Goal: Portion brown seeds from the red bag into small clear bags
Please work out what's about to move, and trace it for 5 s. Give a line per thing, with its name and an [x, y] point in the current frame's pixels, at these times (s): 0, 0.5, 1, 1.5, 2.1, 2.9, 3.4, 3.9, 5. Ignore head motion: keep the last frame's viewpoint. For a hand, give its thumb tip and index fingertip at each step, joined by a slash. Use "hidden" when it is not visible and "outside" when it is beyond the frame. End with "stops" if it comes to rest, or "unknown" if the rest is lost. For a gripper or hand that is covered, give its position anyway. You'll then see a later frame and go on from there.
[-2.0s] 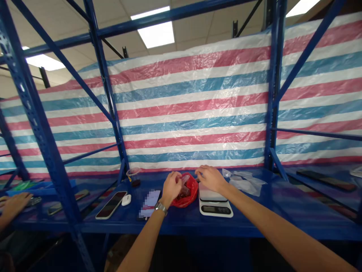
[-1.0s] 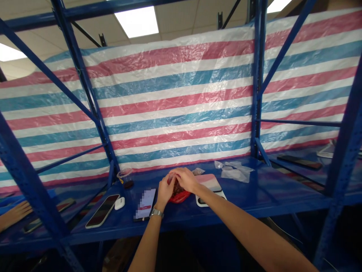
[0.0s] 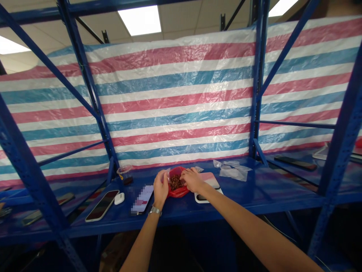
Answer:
small clear plastic bag: [166, 177] [167, 181] [169, 180] [165, 182] [168, 181] [169, 183] [167, 182] [169, 183] [158, 179]
small clear scoop cup: [182, 181] [181, 183] [176, 184] [178, 181] [177, 181] [175, 181] [172, 179] [172, 178] [179, 185]
left hand: [166, 173]/[168, 171] [168, 179]/[168, 178] [169, 181]/[171, 181] [163, 183]/[166, 182] [167, 185]/[171, 179] [169, 186]/[171, 179] [171, 184]/[170, 176] [176, 185]/[172, 178] [162, 177]/[159, 175]
right hand: [185, 181]/[181, 180] [184, 184]/[181, 186] [179, 185]/[176, 183] [181, 184]/[179, 184] [179, 184]/[177, 183] [174, 183]/[171, 181] [172, 184]/[167, 178] [176, 183]/[169, 178] [180, 186]/[180, 185]

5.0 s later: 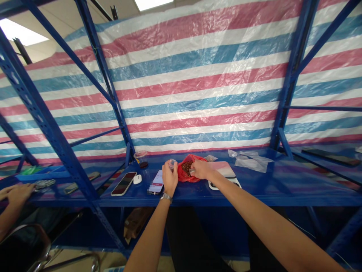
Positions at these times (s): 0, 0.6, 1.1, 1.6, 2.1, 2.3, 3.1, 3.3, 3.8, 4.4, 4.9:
small clear plastic bag: [172, 165] [176, 165] [175, 168] [176, 164] [176, 165] [177, 165] [181, 166] [181, 166] [178, 167] [176, 165] [181, 163]
small clear scoop cup: [192, 172] [195, 166] [187, 167] [189, 167] [192, 167] [191, 166] [188, 164] [186, 164] hidden hidden hidden
left hand: [175, 163]/[172, 161] [178, 163]/[179, 165] [170, 161]/[176, 164] [179, 163]/[179, 163] [179, 164]/[178, 163] [179, 163]/[179, 163] [185, 168]/[183, 162] [185, 168]/[183, 165] [181, 168]/[179, 166] [179, 168]/[175, 159] [184, 167]/[180, 160]
right hand: [193, 173]/[193, 172] [196, 167]/[194, 164] [186, 168]/[186, 168] [190, 169]/[188, 168] [193, 170]/[192, 167] [192, 171]/[191, 169] [189, 163]/[187, 162] [185, 166]/[184, 164] [184, 166]/[178, 166] [180, 168]/[180, 165] [188, 161]/[186, 162]

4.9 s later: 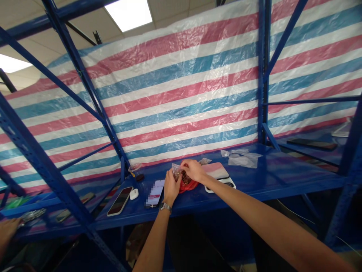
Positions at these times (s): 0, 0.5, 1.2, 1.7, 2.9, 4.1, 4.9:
small clear plastic bag: [176, 171] [212, 164] [183, 171] [177, 173] stops
right hand: [182, 168]/[181, 169] [216, 156]/[214, 158] [185, 161]/[181, 163] [178, 171]/[176, 173] [228, 185]/[230, 187] [240, 185]/[234, 183] [240, 186]/[232, 182]

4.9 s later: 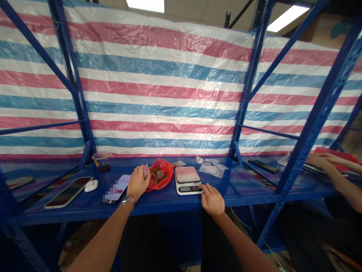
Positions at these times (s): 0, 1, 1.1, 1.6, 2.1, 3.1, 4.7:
left hand: [148, 172]/[147, 167] [148, 173]/[149, 169] [148, 173]/[148, 169] [147, 173]/[148, 170] [147, 174]/[149, 171] [148, 176]/[150, 174] unknown
right hand: [205, 192]/[199, 188] [204, 192]/[199, 188] [205, 192]/[199, 188] [205, 192]/[199, 188] [205, 192]/[199, 189] [176, 164]/[171, 166] [168, 175]/[166, 176]

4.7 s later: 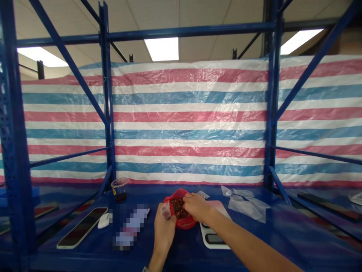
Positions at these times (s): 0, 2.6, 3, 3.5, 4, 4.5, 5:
small clear scoop cup: [184, 205] [176, 198] [182, 205] [179, 206] [180, 198] [176, 199] [179, 203]
right hand: [190, 212]/[187, 212] [182, 202]/[172, 200] [185, 213]/[182, 210] [181, 214]/[175, 210] [183, 198]/[176, 196] [179, 204]/[173, 199] [179, 209]/[177, 197]

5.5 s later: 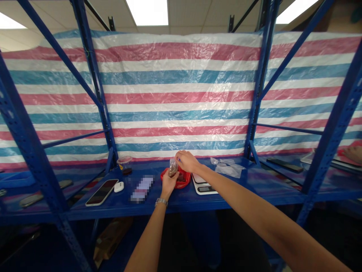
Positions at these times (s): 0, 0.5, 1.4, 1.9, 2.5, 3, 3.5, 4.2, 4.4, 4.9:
small clear plastic bag: [173, 168] [195, 162] [203, 173] stops
left hand: [180, 172]/[177, 169] [173, 174]/[173, 171] [171, 174]/[172, 172] [171, 174]/[172, 172] [171, 174]/[171, 172] [171, 174]/[172, 173] [174, 175]/[175, 174] [175, 175]/[177, 174] [175, 173]/[178, 172] [178, 176]/[182, 175]
right hand: [177, 160]/[176, 161] [198, 156]/[195, 155] [224, 165]/[221, 165] [223, 164]/[219, 164] [217, 166]/[213, 167] [218, 167]/[212, 168] [212, 164]/[209, 164] [211, 169]/[211, 166] [210, 167]/[210, 164] [210, 169]/[211, 173]

